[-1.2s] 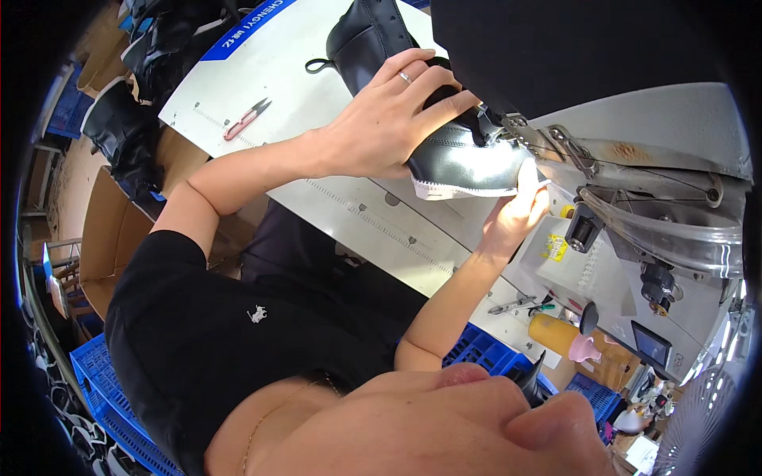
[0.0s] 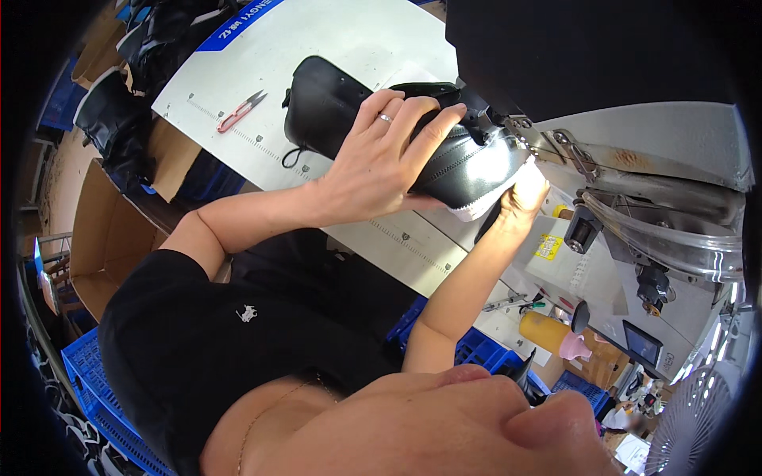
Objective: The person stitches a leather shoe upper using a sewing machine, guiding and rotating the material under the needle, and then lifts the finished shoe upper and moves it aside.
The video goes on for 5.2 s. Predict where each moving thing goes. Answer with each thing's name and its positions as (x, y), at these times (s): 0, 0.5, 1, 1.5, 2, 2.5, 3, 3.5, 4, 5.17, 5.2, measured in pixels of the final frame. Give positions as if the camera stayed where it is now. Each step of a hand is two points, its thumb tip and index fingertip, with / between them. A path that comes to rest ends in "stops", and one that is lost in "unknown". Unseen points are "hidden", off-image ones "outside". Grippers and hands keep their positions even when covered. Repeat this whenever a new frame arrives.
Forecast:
black leather shoe upper: (405, 137) (404, 147) (404, 127) outside outside (330, 23) (348, 43) (369, 31) (463, 24) hidden hidden
left hand: (428, 199)/(461, 115) (439, 208)/(460, 123) (432, 186)/(465, 111) outside (205, 2)/outside (302, 32)/(344, 26) (317, 52)/(353, 56) (327, 43)/(366, 44) (401, 4)/(431, 9) (466, 7)/outside (466, 11)/outside
right hand: (524, 157)/(528, 140) (527, 154)/(530, 134) (536, 156)/(527, 136) (503, 186)/(481, 190) (345, 110)/(391, 66) (336, 33)/(366, 20) (382, 41)/(388, 44) (403, 62)/(416, 58) (387, 195)/(391, 172) (387, 200)/(388, 178) (387, 200)/(388, 178)

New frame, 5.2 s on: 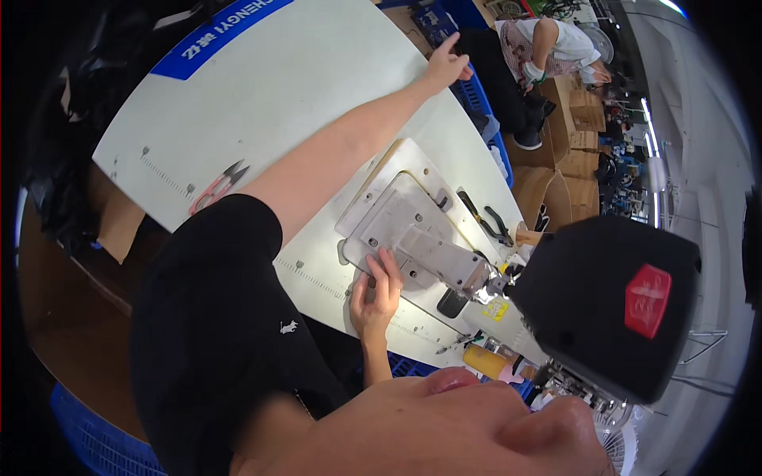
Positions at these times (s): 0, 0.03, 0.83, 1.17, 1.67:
left hand: (465, 57)/(454, 40) (464, 63)/(457, 41) outside outside unknown
right hand: (367, 277)/(372, 260) (367, 277)/(371, 261) outside outside (462, 391)/(475, 378)

